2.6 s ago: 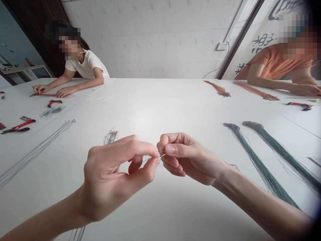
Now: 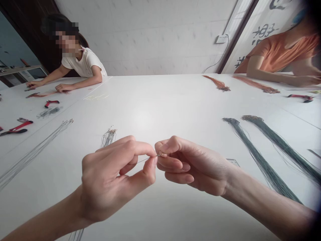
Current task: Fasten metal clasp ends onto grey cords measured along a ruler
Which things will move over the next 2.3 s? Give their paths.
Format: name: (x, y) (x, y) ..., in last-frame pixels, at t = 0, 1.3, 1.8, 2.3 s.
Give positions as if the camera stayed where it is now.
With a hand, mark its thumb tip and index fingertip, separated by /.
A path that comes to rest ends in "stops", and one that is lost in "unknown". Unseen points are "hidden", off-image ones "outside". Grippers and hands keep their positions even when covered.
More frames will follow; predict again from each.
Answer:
left hand: (147, 152)/(151, 165) (147, 152)/(152, 161) (146, 150)/(151, 159) (146, 149)/(151, 157)

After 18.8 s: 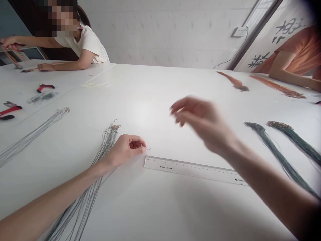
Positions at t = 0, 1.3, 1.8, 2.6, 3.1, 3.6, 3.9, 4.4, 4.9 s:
grey cord with metal clasp end: (111, 173) (147, 154) (148, 155) (148, 156) (148, 156) (149, 156) (149, 156) (149, 155) (153, 148)
left hand: (147, 148)/(146, 152) (143, 153)/(145, 158) (143, 155)/(145, 162) (143, 159)/(145, 162) (146, 166)/(144, 163) (146, 165)/(145, 163) (145, 164)/(145, 162) (146, 165)/(147, 160) (149, 148)/(151, 152)

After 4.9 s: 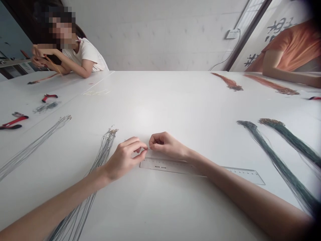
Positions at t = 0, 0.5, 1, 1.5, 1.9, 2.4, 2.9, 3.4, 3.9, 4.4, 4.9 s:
grey cord with metal clasp end: (147, 149) (150, 147) (151, 152) (151, 156) stops
left hand: (144, 149)/(146, 153) (147, 146)/(150, 149) (149, 150)/(151, 156) (151, 154)/(152, 160) (150, 153)/(152, 160) (150, 153)/(152, 161) (151, 156)/(153, 163) (152, 157)/(153, 163) (151, 155)/(152, 161) stops
right hand: (153, 146)/(155, 150) (155, 144)/(159, 147) (157, 148)/(163, 150) (157, 153)/(164, 154) (157, 154)/(165, 154) (158, 155)/(166, 155) (157, 157)/(165, 158) (157, 158)/(165, 159) (156, 156)/(162, 158) (155, 155)/(160, 156) (156, 157)/(161, 159)

